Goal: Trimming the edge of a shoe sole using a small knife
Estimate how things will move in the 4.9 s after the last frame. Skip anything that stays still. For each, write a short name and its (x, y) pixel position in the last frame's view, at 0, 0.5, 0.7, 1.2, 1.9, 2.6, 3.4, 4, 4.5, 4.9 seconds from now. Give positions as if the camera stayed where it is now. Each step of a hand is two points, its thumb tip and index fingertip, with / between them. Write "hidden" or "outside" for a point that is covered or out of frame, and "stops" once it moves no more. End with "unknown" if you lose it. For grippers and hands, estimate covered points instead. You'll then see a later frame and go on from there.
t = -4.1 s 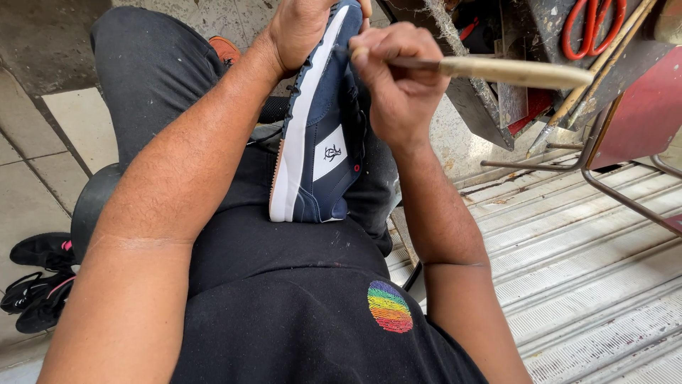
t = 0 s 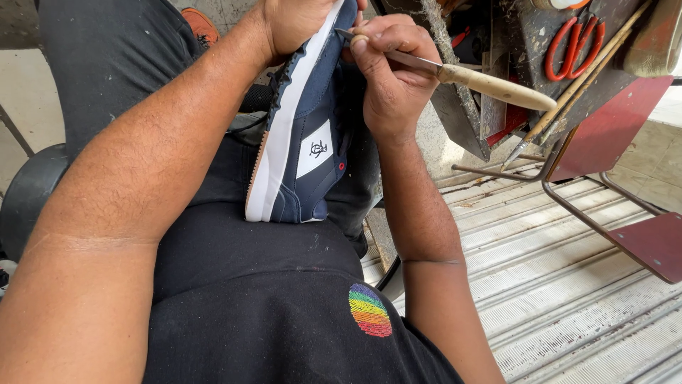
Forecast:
small knife with cream handle: (448, 74) (445, 74) (446, 76) (442, 85) (439, 93) (454, 71) (452, 68) (454, 90) stops
right hand: (356, 38)/(377, 48) (353, 43)/(371, 51) (353, 42)/(372, 50) (347, 44)/(359, 56) (348, 41)/(358, 52) (359, 40)/(374, 48) (355, 42)/(375, 51) (359, 47)/(370, 62) stops

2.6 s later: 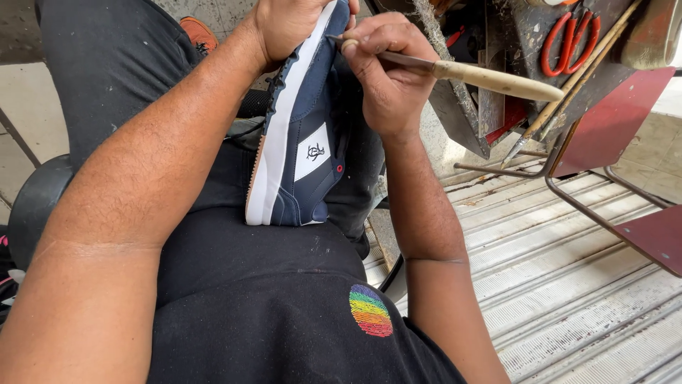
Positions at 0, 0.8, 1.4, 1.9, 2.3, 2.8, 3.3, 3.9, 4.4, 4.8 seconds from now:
small knife with cream handle: (445, 69) (443, 67) (447, 89) (447, 87) (445, 85) (446, 87) (445, 87) (446, 89) (451, 83) (449, 82)
right hand: (350, 42)/(365, 50) (346, 45)/(366, 53) (350, 49)/(361, 64) (351, 44)/(362, 64) (348, 46)/(357, 66) (348, 43)/(355, 59) (349, 41)/(356, 57) (351, 45)/(361, 65) (353, 47)/(365, 63) (360, 33)/(367, 52)

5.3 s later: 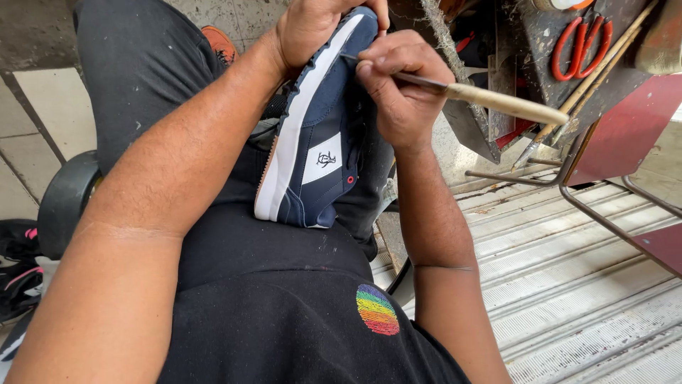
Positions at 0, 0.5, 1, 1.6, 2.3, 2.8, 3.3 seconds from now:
small knife with cream handle: (456, 91) (462, 81) (459, 89) (462, 85) (469, 79) (454, 101) (442, 113)
left hand: (378, 30)/(383, 31) (380, 28)/(388, 33) (381, 30)/(383, 32) (382, 32)/(384, 32) (385, 33)/(387, 30) (380, 19)/(384, 30) (376, 11)/(385, 27)
right hand: (366, 57)/(384, 64) (371, 52)/(388, 61) (369, 57)/(386, 63) (373, 53)/(391, 62) (377, 43)/(393, 53) (357, 67)/(373, 78) (353, 70)/(370, 86)

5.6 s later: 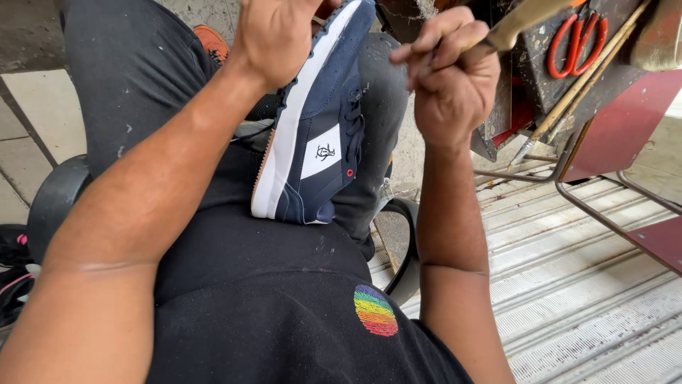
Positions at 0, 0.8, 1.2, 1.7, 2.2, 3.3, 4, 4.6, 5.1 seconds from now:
navy sneaker with white sole: (318, 115) (229, 147) (233, 143) (234, 146) (232, 144) (241, 145) (241, 147) (244, 146) (250, 141)
small knife with cream handle: (501, 37) (423, 148) (376, 168) (387, 173) (438, 183) (407, 141) (411, 129) (426, 140) (418, 145)
left hand: outside/(306, 23) (314, 143)/(323, 89) (321, 152)/(300, 110) (325, 145)/(310, 105) (328, 148)/(303, 115) (333, 150)/(320, 102) stops
right hand: (422, 66)/(433, 68) (370, 130)/(388, 116) (328, 146)/(360, 145) (338, 165)/(374, 154) (394, 165)/(426, 160) (332, 116)/(373, 107) (328, 120)/(374, 109) (356, 131)/(386, 120) (363, 147)/(387, 116)

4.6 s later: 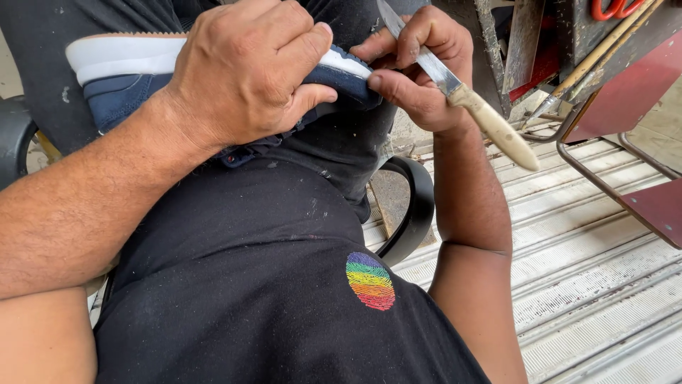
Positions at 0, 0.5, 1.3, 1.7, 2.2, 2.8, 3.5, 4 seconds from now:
navy sneaker with white sole: (222, 92) (229, 85) (276, 89) (224, 81) (269, 39) (274, 58) (285, 91) (386, 40)
small knife with cream handle: (454, 90) (445, 97) (515, 144) (368, 143) (386, 115) (465, 63) (397, 116) (495, 121)
right hand: (365, 76)/(404, 61) (375, 96)/(407, 56) (453, 97)/(506, 83) (288, 113)/(338, 88) (308, 87)/(364, 52) (370, 14)/outside (305, 74)/(385, 40) (446, 73)/(499, 69)

